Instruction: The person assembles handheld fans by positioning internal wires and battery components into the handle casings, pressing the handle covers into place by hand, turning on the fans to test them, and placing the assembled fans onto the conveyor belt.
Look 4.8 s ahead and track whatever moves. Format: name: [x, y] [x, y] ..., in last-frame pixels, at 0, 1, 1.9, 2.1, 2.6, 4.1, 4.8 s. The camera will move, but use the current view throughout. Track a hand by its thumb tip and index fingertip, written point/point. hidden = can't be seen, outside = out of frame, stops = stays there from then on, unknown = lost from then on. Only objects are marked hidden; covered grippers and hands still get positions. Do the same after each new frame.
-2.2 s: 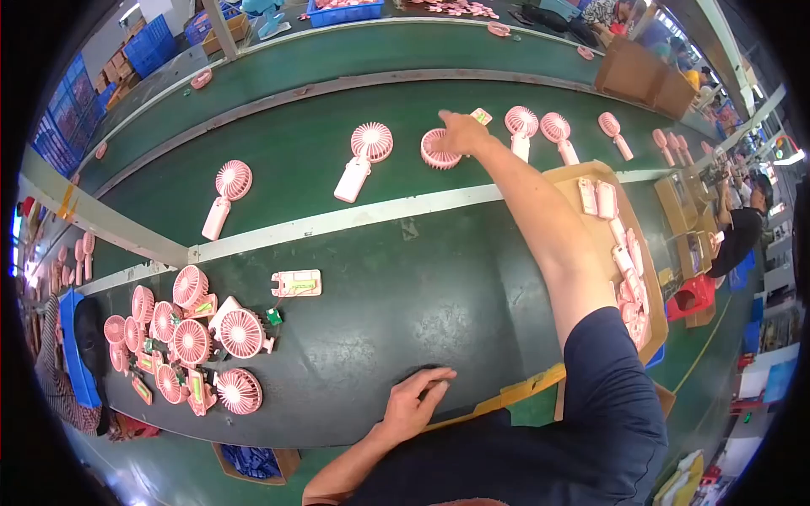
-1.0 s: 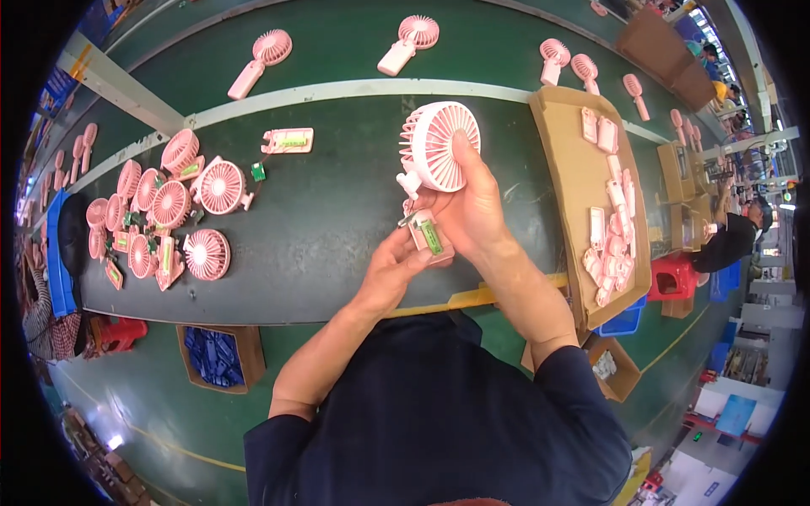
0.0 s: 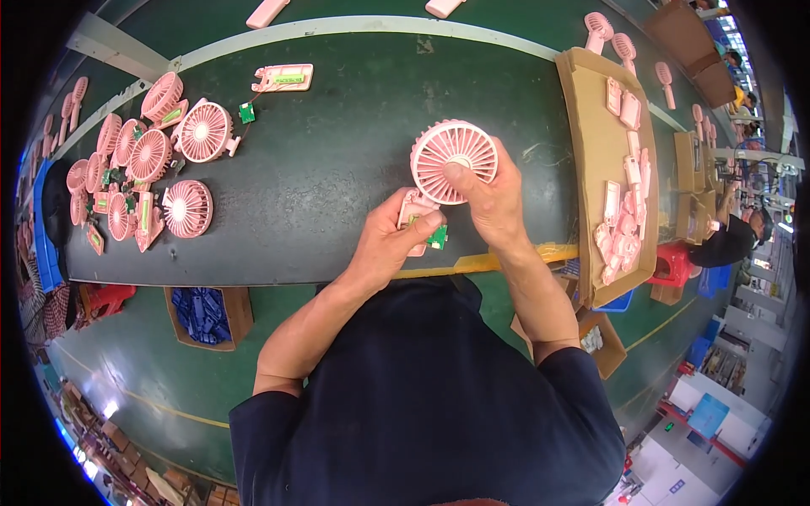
pink handheld fan: [443, 181] [384, 164] [415, 180] [407, 177] [415, 179] [420, 183] [423, 182]
left hand: [436, 213]/[438, 204] [385, 174]/[412, 175] [416, 205]/[430, 201] [409, 195]/[426, 192] [418, 193]/[435, 191] [412, 194]/[434, 200] [417, 194]/[437, 199]
right hand: [444, 164]/[455, 140] [447, 186]/[463, 167] [437, 216]/[426, 195] [442, 214]/[433, 197] [453, 219]/[443, 210] [448, 215]/[444, 208] [451, 221]/[447, 209]

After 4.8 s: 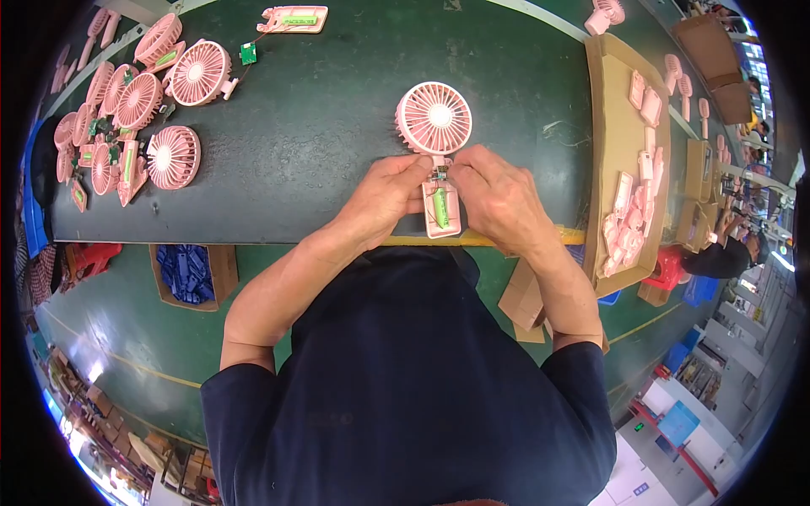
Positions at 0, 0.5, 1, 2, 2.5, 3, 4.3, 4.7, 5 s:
pink handheld fan: [437, 143] [434, 144] [434, 147] [428, 146] [412, 125] [422, 126] [409, 129] stops
pink handle cover: hidden hidden hidden hidden hidden hidden [529, 141] [494, 151] [488, 147]
left hand: [429, 155]/[449, 163] [439, 168]/[453, 171] [435, 167]/[448, 180] [426, 160]/[444, 168] [417, 148]/[433, 139] [425, 150]/[441, 144] [416, 147]/[433, 147] [416, 146]/[435, 146] [413, 138]/[437, 141]
right hand: [464, 188]/[460, 174] [462, 184]/[459, 175] [454, 177]/[453, 173] [449, 182]/[448, 174] [427, 173]/[445, 150] [439, 164]/[443, 149] [539, 151]/[561, 132] [499, 178]/[520, 153] [486, 165]/[499, 138]

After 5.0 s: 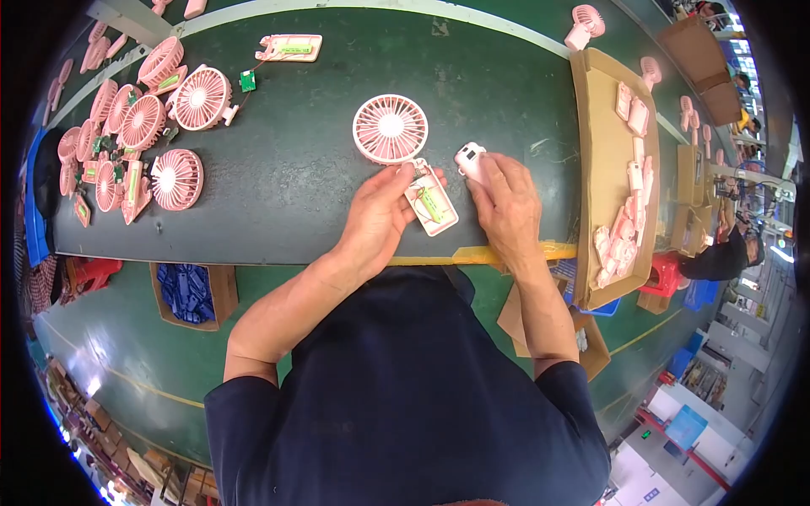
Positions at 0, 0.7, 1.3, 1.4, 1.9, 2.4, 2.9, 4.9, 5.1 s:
pink handheld fan: [400, 152] [416, 150] [418, 153] [419, 152] [418, 160] [421, 161] [439, 127] outside outside
pink handle cover: [476, 167] [446, 188] [445, 188] [446, 188] [443, 208] [440, 213] [466, 175] [553, 16] [553, 16]
left hand: [403, 162]/[427, 164] [399, 156]/[444, 160] [410, 163]/[444, 163] [417, 169]/[444, 165] [419, 178]/[443, 174] [424, 186]/[440, 181] [425, 171]/[440, 156] [195, 16]/[198, 1] outside
right hand: [475, 185]/[487, 158] [445, 203]/[458, 175] [440, 204]/[449, 178] [438, 202]/[449, 179] [440, 208]/[437, 219] [444, 195]/[443, 205] [483, 169]/[458, 180] [473, 83]/[469, 80] [476, 80]/[472, 76]

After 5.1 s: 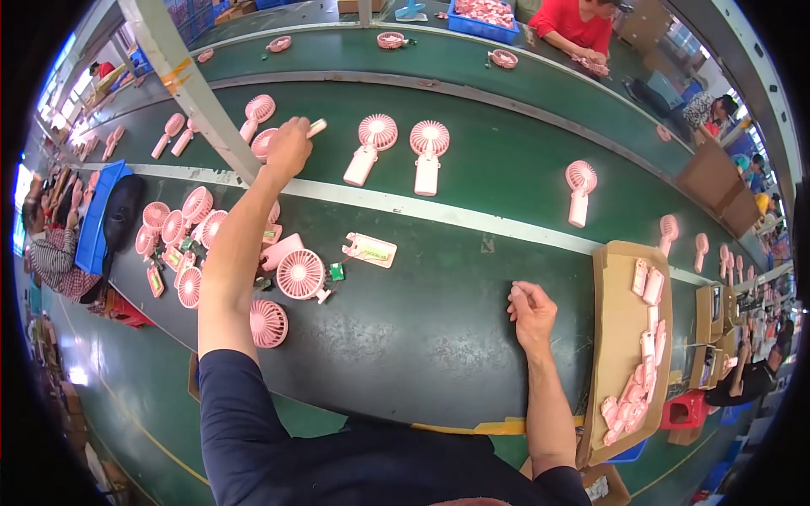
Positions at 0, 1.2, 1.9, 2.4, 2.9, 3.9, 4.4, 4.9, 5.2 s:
pink handheld fan: [275, 142] [516, 333] [479, 391] [484, 375] [473, 383] [458, 366] [463, 369] stops
left hand: [304, 140]/[304, 131] [457, 370]/[460, 330] [466, 380]/[469, 357] [464, 406]/[475, 388] [464, 395]/[472, 398] [456, 378]/[471, 379] stops
right hand: [514, 289]/[512, 285] [537, 339]/[524, 323] [494, 417]/[494, 363] [494, 376]/[503, 347] [481, 382]/[485, 354] [476, 400]/[476, 395] [471, 403]/[471, 398] [476, 399]/[478, 394] [482, 398]/[482, 395]

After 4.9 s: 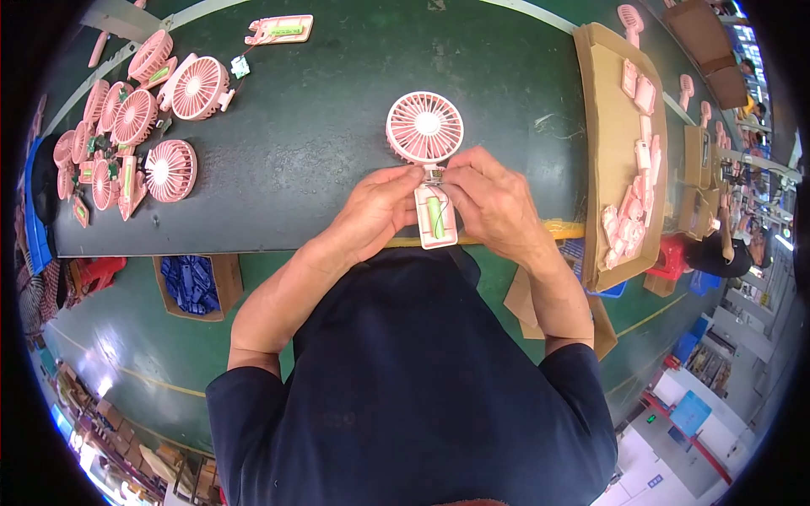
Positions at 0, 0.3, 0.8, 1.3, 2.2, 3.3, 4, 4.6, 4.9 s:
pink handheld fan: [429, 152] [430, 152] [431, 155] [419, 143] [415, 143] [402, 138] [416, 144] stops
pink handle cover: hidden hidden hidden hidden hidden [539, 179] [489, 156] [451, 177] [450, 180]
left hand: [417, 165]/[439, 171] [418, 166]/[441, 171] [421, 169]/[444, 174] [423, 162]/[441, 164] [418, 168]/[438, 159] [412, 156]/[430, 156] [402, 150]/[445, 153] stops
right hand: [450, 191]/[452, 183] [458, 189]/[457, 184] [461, 194]/[456, 186] [451, 178]/[453, 168] [440, 178]/[432, 154] [553, 178]/[559, 150] [484, 171]/[502, 146] [453, 200]/[465, 165] [454, 202]/[464, 168]

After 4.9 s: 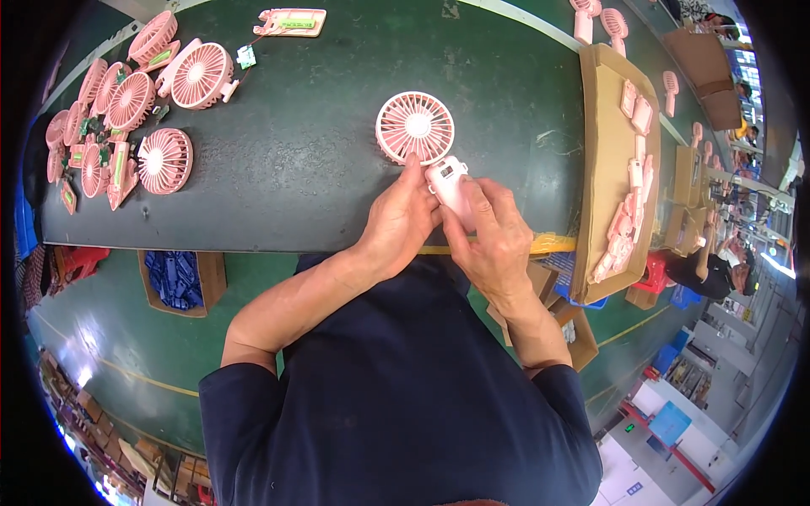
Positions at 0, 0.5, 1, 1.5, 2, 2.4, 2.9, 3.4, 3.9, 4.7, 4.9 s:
pink handheld fan: [421, 148] [425, 150] [424, 149] [417, 155] [418, 155] [415, 157] [416, 165] [423, 156] [431, 158] [427, 157] [421, 156]
pink handle cover: [453, 190] [451, 191] [456, 193] [496, 155] stops
left hand: [407, 153]/[455, 159] [429, 169]/[455, 167] [425, 168]/[452, 165] [418, 177]/[438, 173] [421, 179]/[438, 175] [432, 207]/[440, 178] [433, 215]/[440, 188] [435, 208]/[444, 182] [440, 210]/[450, 183] [437, 206]/[448, 177] [427, 190]/[440, 174]
right hand: [454, 212]/[468, 180] [446, 213]/[460, 183] [451, 211]/[471, 179] [448, 182]/[445, 176] [434, 180]/[429, 183] [428, 184]/[425, 184] [431, 190]/[428, 190] [438, 194]/[443, 184] [456, 208]/[447, 190] [448, 206]/[441, 193] [447, 199]/[441, 187]

